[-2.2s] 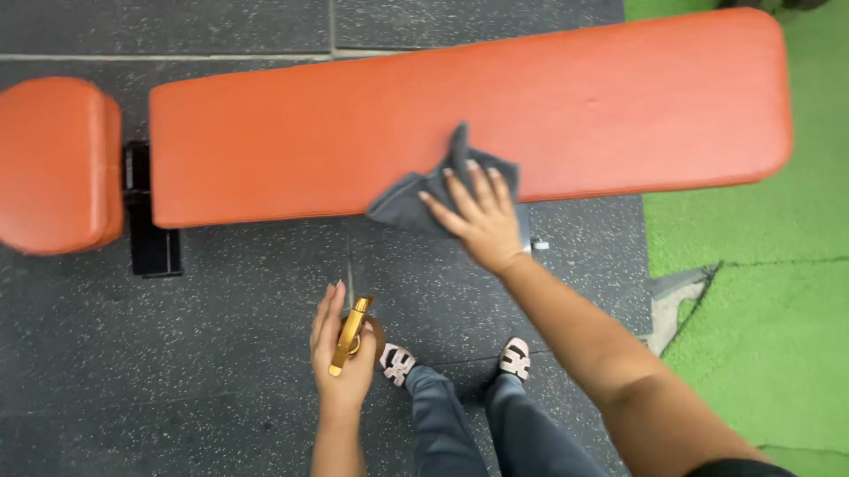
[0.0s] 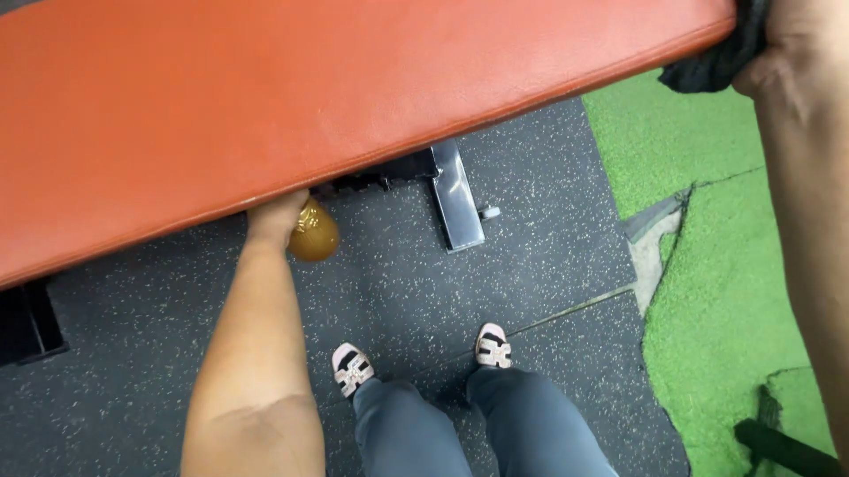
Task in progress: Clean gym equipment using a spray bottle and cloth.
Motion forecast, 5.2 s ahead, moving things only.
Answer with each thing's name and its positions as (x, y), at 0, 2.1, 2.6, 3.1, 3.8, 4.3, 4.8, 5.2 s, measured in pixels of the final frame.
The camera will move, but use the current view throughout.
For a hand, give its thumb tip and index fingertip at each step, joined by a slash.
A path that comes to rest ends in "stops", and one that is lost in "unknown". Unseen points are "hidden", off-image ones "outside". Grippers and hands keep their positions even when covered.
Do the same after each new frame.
amber spray bottle with gold trigger: (312, 229) (299, 283) (268, 357) (314, 370) (158, 326) (142, 270) (182, 287) (206, 305)
gray cleaning cloth: hidden hidden outside (385, 219) (365, 123) (172, 170) (288, 208) (447, 113)
left hand: (309, 187)/(289, 170) (303, 269)/(285, 239) (271, 344)/(244, 313) (314, 354)/(273, 310) (166, 308)/(122, 265) (149, 259)/(109, 212) (189, 272)/(163, 216) (211, 282)/(178, 225)

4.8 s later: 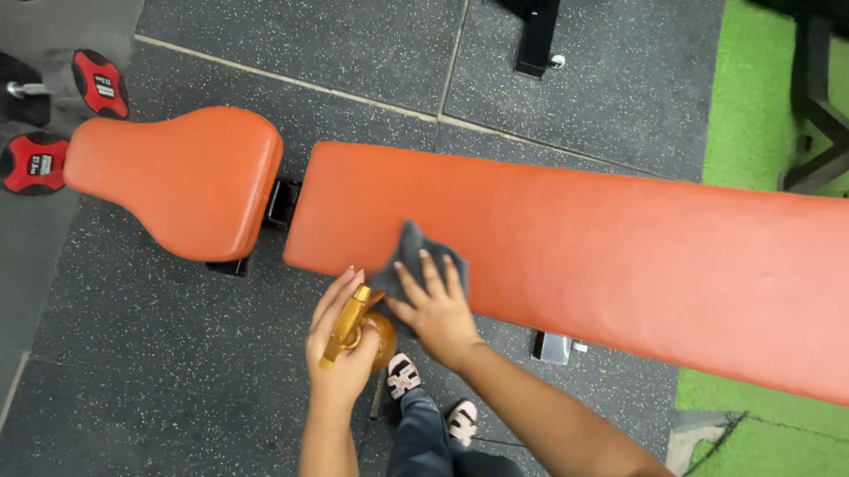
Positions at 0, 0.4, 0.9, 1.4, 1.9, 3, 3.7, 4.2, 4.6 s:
amber spray bottle with gold trigger: (362, 334) (388, 352) (420, 323) (433, 275) (457, 252) (347, 215) (353, 208) (354, 199) (368, 195)
gray cleaning cloth: (419, 272) (577, 221) (792, 138) outside (552, 220) hidden hidden (408, 178) (446, 166)
left hand: (365, 322)/(359, 278) (390, 334)/(379, 289) (426, 321)/(427, 262) (445, 269)/(442, 191) (461, 253)/(484, 168) (339, 208)/(313, 176) (346, 200)/(320, 170) (341, 202)/(316, 169) (355, 202)/(319, 171)
right hand: (408, 318)/(385, 298) (580, 275)/(570, 210) (760, 202)/(823, 148) (841, 210)/outside (558, 215)/(548, 198) (364, 190)/(363, 178) (381, 190)/(381, 173) (419, 191)/(426, 172) (421, 177)/(434, 158)

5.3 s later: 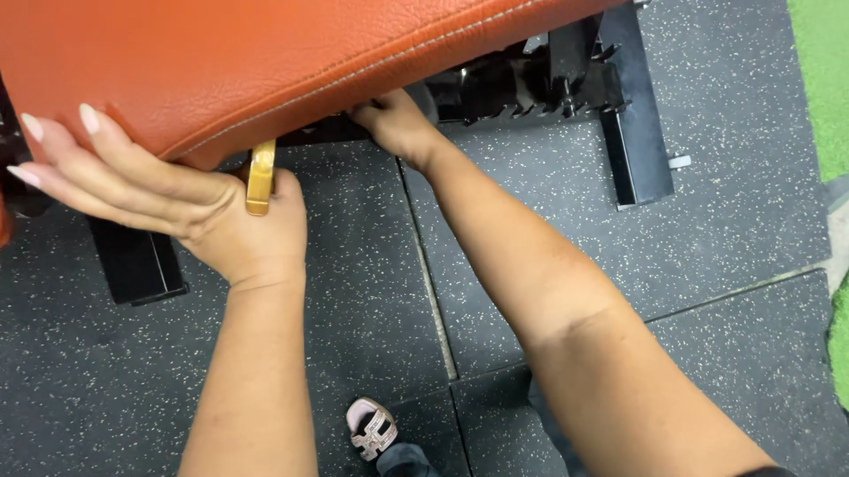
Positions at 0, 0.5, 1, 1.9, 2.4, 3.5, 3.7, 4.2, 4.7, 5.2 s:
amber spray bottle with gold trigger: (260, 178) (260, 178) (240, 200) (216, 213) (153, 197) (457, 232) (454, 242) (476, 226) (450, 213) (449, 211)
gray cleaning cloth: (418, 102) (465, 88) (497, 123) (499, 131) (442, 126) (559, 93) (445, 86) (479, 146) (458, 159) (436, 165)
left hand: (255, 179)/(110, 154) (239, 189)/(116, 147) (234, 174)/(103, 136) (228, 180)/(61, 153) (171, 210)/(140, 199) (453, 241)/(454, 179) (452, 249)/(457, 187) (470, 231)/(464, 147) (445, 225)/(432, 167) (447, 220)/(430, 174)
right hand: (373, 114)/(362, 87) (469, 113)/(474, 105) (498, 140)/(501, 128) (497, 155)/(505, 141) (471, 138)/(460, 120) (575, 126)/(582, 99) (466, 121)/(473, 93) (483, 159)/(488, 147) (468, 170)/(473, 166) (458, 179)/(444, 166)

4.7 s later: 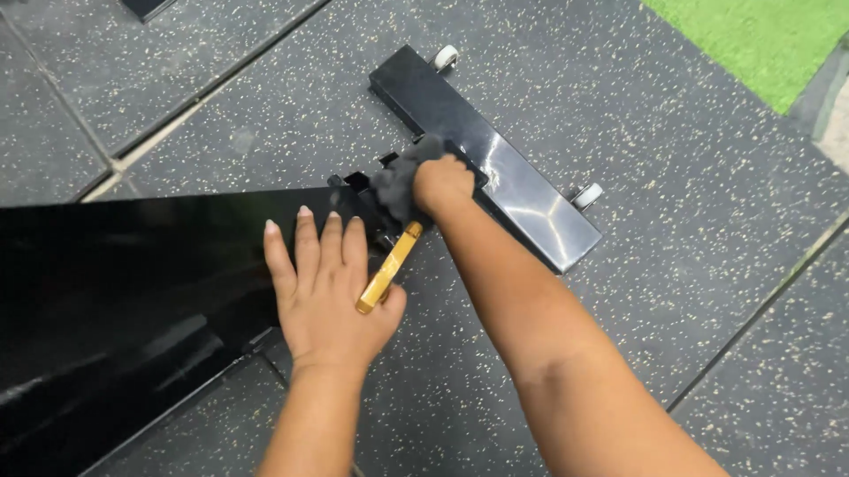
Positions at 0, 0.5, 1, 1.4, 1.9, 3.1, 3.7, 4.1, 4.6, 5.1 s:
amber spray bottle with gold trigger: (387, 270) (387, 267) (385, 268) (383, 264) (378, 283) outside hidden hidden hidden hidden
gray cleaning cloth: (405, 179) (382, 194) (466, 98) (440, 146) (358, 172) outside hidden hidden hidden hidden
left hand: (385, 287)/(349, 225) (389, 277)/(352, 231) (382, 274)/(349, 239) (379, 276)/(344, 240) (377, 290)/(353, 247) outside unknown
right hand: (419, 189)/(425, 181) (411, 202)/(392, 192) (471, 126)/(466, 103) (426, 181)/(412, 152) (384, 195)/(366, 171) outside unknown

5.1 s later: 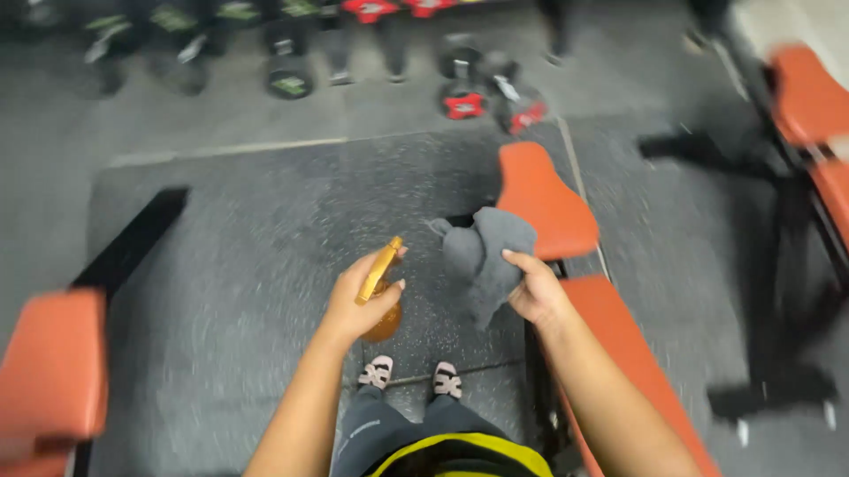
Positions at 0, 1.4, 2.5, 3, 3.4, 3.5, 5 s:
amber spray bottle with gold trigger: (381, 299) outside outside outside outside outside outside
gray cleaning cloth: (484, 258) (83, 453) outside outside outside outside outside
left hand: (402, 288)/(400, 251) outside outside outside outside outside outside
right hand: (511, 253)/(495, 244) (55, 426)/(44, 392) outside outside outside outside outside

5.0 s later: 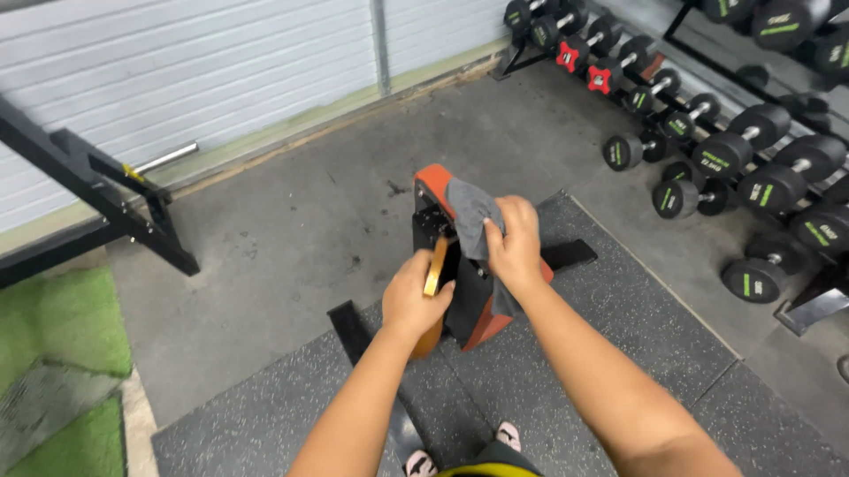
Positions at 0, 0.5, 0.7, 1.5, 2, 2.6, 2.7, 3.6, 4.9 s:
amber spray bottle with gold trigger: (428, 307) (428, 311) (428, 309) (419, 293) (439, 318) (456, 316) (461, 308) (476, 302) (474, 304)
gray cleaning cloth: (475, 232) (453, 216) (452, 219) (464, 222) (466, 227) (479, 218) (483, 218) (561, 171) (456, 201)
left hand: (450, 282)/(433, 264) (449, 282)/(436, 267) (452, 281)/(437, 261) (452, 261)/(429, 240) (473, 293)/(449, 264) (483, 287)/(461, 275) (489, 281)/(466, 265) (505, 273)/(472, 256) (496, 279)/(469, 250)
right hand: (489, 219)/(496, 199) (482, 186)/(466, 176) (472, 191)/(462, 176) (490, 194)/(461, 193) (490, 200)/(465, 201) (500, 195)/(480, 194) (504, 193)/(481, 193) (566, 159)/(565, 141) (461, 206)/(462, 191)

